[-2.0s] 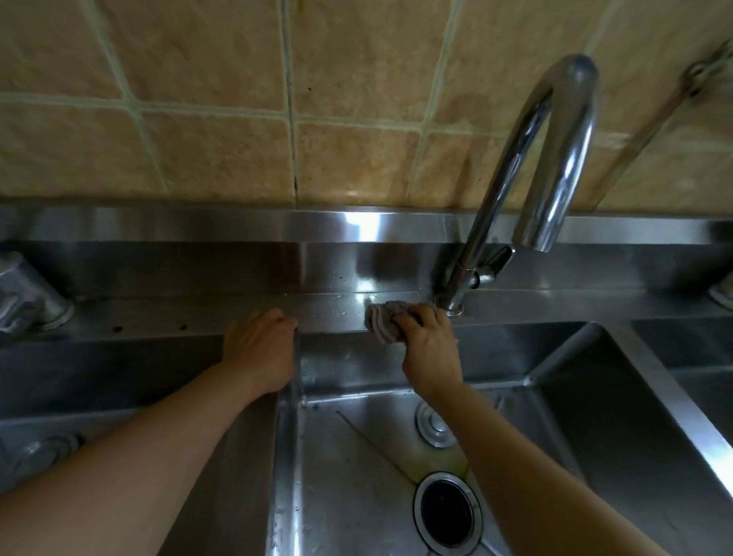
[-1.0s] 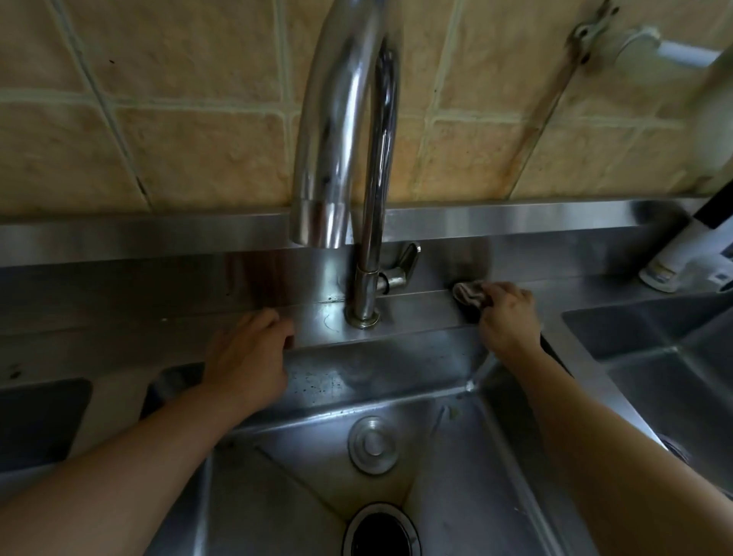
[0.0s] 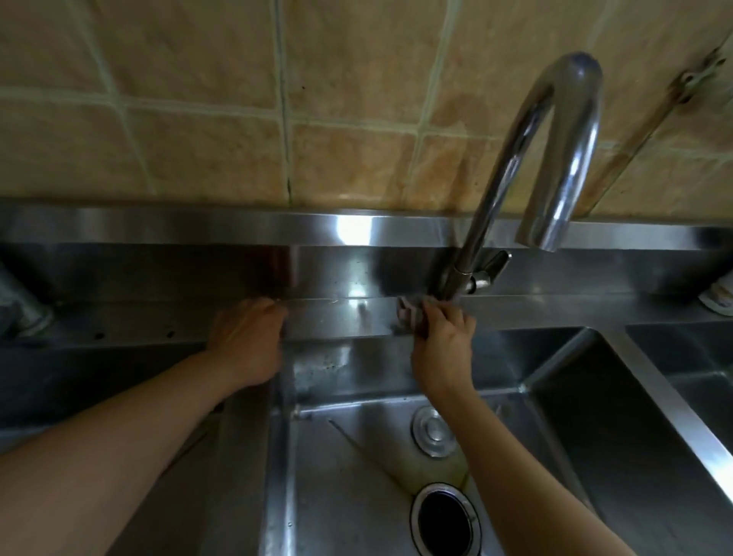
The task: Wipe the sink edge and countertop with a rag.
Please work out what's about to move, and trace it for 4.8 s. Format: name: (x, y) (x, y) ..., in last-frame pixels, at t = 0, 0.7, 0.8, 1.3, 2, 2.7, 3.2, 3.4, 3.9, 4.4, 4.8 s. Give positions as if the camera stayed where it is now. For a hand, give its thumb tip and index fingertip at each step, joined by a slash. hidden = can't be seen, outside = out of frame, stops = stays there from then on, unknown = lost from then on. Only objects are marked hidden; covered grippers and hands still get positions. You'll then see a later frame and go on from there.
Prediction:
gray cloth rag: (413, 315) (246, 311) (212, 313) (58, 325) (126, 323) (377, 322) (332, 277) (308, 278) (290, 280) (263, 284) (90, 288)
left hand: (281, 341)/(286, 315) (119, 364)/(148, 318) (71, 379)/(101, 327) outside (28, 385)/(54, 333) (182, 351)/(214, 326) (191, 346)/(221, 323) (194, 341)/(221, 320) (162, 348)/(196, 317) (36, 382)/(75, 324) outside/(38, 352)
right hand: (430, 332)/(424, 304) (231, 325)/(257, 309) (198, 336)/(222, 308) (49, 361)/(47, 311) (121, 337)/(123, 298) (388, 312)/(380, 312) (330, 284)/(352, 273) (313, 283)/(340, 274) (290, 283)/(323, 277) (257, 280)/(288, 286) (88, 271)/(132, 277)

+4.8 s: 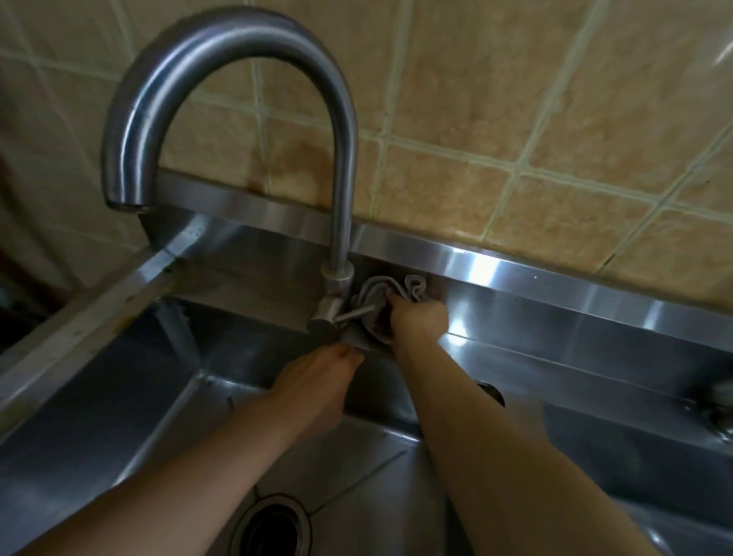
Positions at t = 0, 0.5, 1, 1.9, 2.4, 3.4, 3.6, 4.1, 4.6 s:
gray cloth rag: (384, 300) (593, 304) (491, 278) (550, 360) outside outside outside outside outside
left hand: (344, 386)/(367, 350) (388, 372)/(414, 338) (389, 360)/(403, 346) (453, 398)/(465, 364) (539, 489)/(553, 459) outside outside outside outside
right hand: (393, 288)/(411, 298) (600, 306)/(636, 303) (498, 292)/(506, 263) (559, 362)/(569, 352) outside outside outside outside outside

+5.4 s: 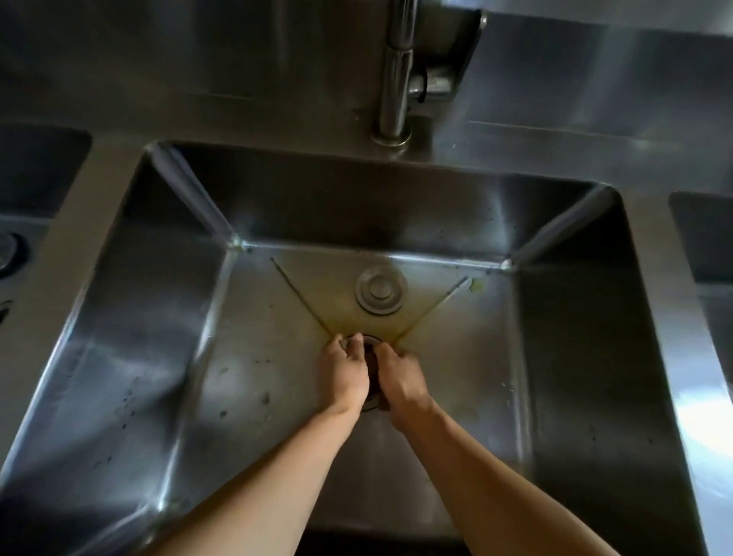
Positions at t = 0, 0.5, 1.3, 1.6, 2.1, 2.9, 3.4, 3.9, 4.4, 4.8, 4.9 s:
gray cloth rag: (372, 367) (370, 370) (364, 375) (366, 367) (376, 375) (370, 378) (366, 371) (354, 370) (332, 360) (385, 309) (429, 306)
left hand: (351, 331)/(348, 342) (350, 329)/(353, 345) (354, 375)/(343, 382) (355, 359)/(360, 378) (359, 324)/(351, 322) (368, 327)/(363, 350) (349, 331)/(345, 345) (345, 339)/(341, 353) (329, 385)/(335, 332) (370, 305)/(401, 242) (415, 294)/(448, 242)
right hand: (377, 350)/(365, 364) (368, 355)/(359, 364) (344, 386)/(360, 347) (343, 352)/(362, 355) (363, 349)/(358, 361) (361, 354)/(358, 371) (370, 341)/(361, 364) (368, 350)/(364, 357) (375, 357)/(377, 321) (413, 292)/(437, 265) (452, 295)/(462, 264)

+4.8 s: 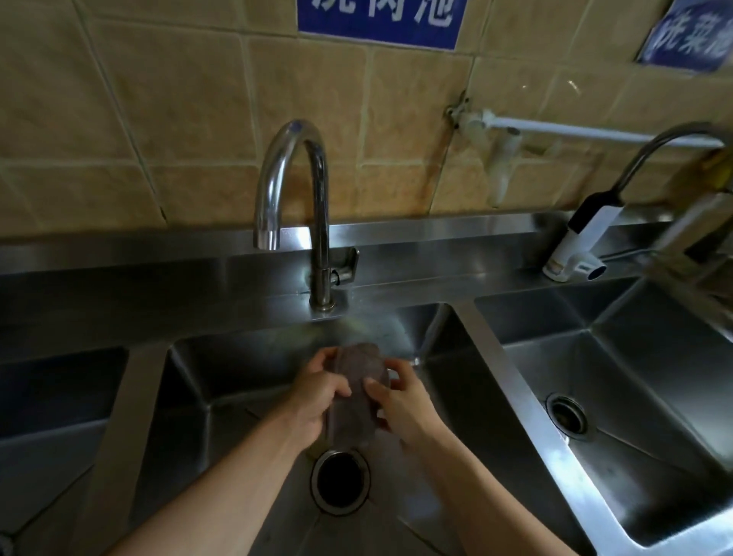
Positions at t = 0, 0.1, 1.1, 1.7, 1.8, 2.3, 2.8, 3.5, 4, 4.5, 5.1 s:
gray cloth rag: (355, 392) (376, 385) (386, 294) (432, 284) (451, 284) (483, 276) (461, 278) (401, 291) (375, 268) (373, 268) (394, 234)
left hand: (347, 392)/(354, 356) (368, 379)/(375, 350) (323, 327)/(319, 305) (374, 314)/(378, 294) (387, 309)/(392, 282) (394, 310)/(401, 286) (361, 322)/(366, 299) (315, 332)/(320, 308) (316, 328)/(321, 307) (317, 319)/(323, 311) (320, 318)/(324, 311)
right hand: (366, 379)/(373, 363) (385, 376)/(385, 360) (386, 314)/(386, 278) (418, 287)/(426, 277) (444, 287)/(454, 274) (469, 282)/(488, 272) (448, 284)/(463, 276) (398, 298)/(398, 289) (374, 270)/(385, 262) (369, 275)/(372, 270) (391, 244)/(399, 230)

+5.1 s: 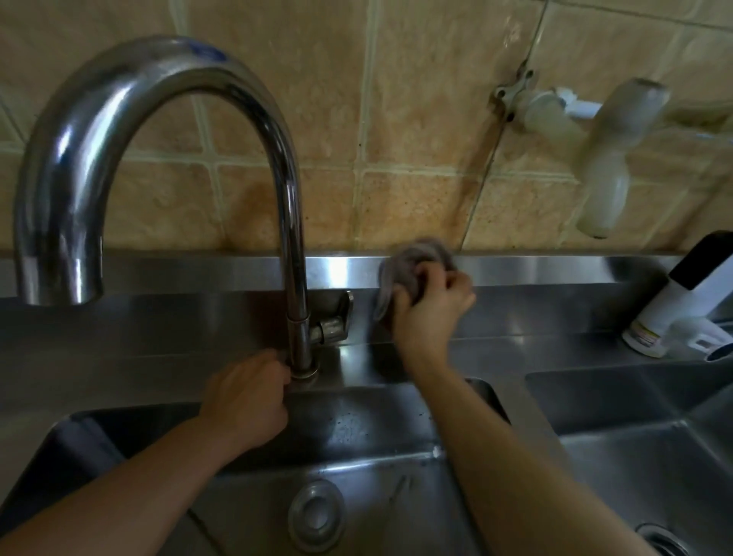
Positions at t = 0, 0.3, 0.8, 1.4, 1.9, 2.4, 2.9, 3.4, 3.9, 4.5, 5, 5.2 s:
gray cloth rag: (408, 273) (431, 272) (441, 338) (337, 360) (428, 344) (308, 386) (231, 369) (157, 388) (208, 369) (13, 395) outside outside
left hand: (289, 391)/(298, 380) (288, 393)/(295, 384) (284, 407)/(303, 381) (246, 421)/(265, 376) (254, 418)/(272, 381) (126, 441)/(155, 381) outside/(30, 409) outside outside outside outside outside
right hand: (404, 287)/(416, 268) (435, 278)/(448, 264) (451, 329)/(452, 332) (324, 385)/(339, 362) (416, 364)/(429, 345) (309, 406)/(307, 390) (189, 379)/(242, 351) (149, 419)/(163, 355) (192, 397)/(214, 343) (4, 392)/outside outside outside

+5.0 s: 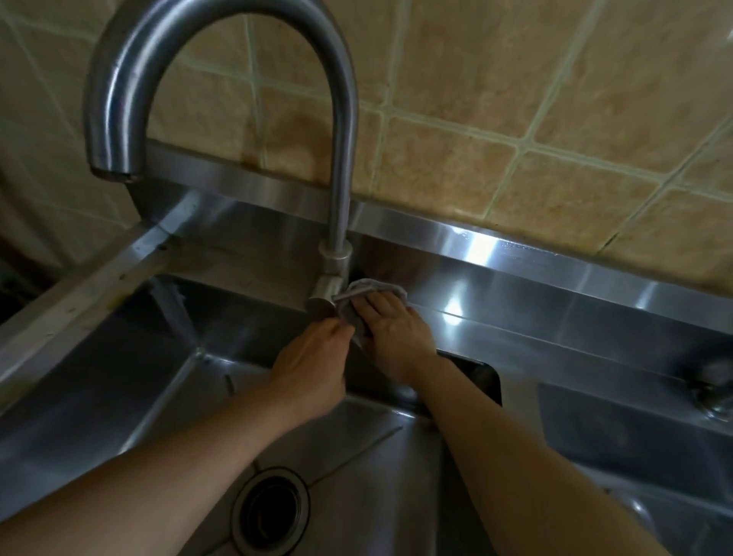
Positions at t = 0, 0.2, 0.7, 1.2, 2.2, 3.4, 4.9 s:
gray cloth rag: (364, 300) (451, 330) (388, 311) (571, 375) (724, 309) (701, 339) (653, 290)
left hand: (345, 366)/(359, 322) (360, 368)/(372, 327) (365, 357)/(377, 311) (433, 363)/(444, 337) (450, 349)/(472, 330) (458, 351)/(477, 330) (397, 351)/(413, 311)
right hand: (357, 339)/(353, 298) (446, 351)/(450, 311) (375, 339)/(372, 296) (568, 373)/(569, 351) (678, 315)/(725, 286) (723, 320)/outside (599, 314)/(646, 267)

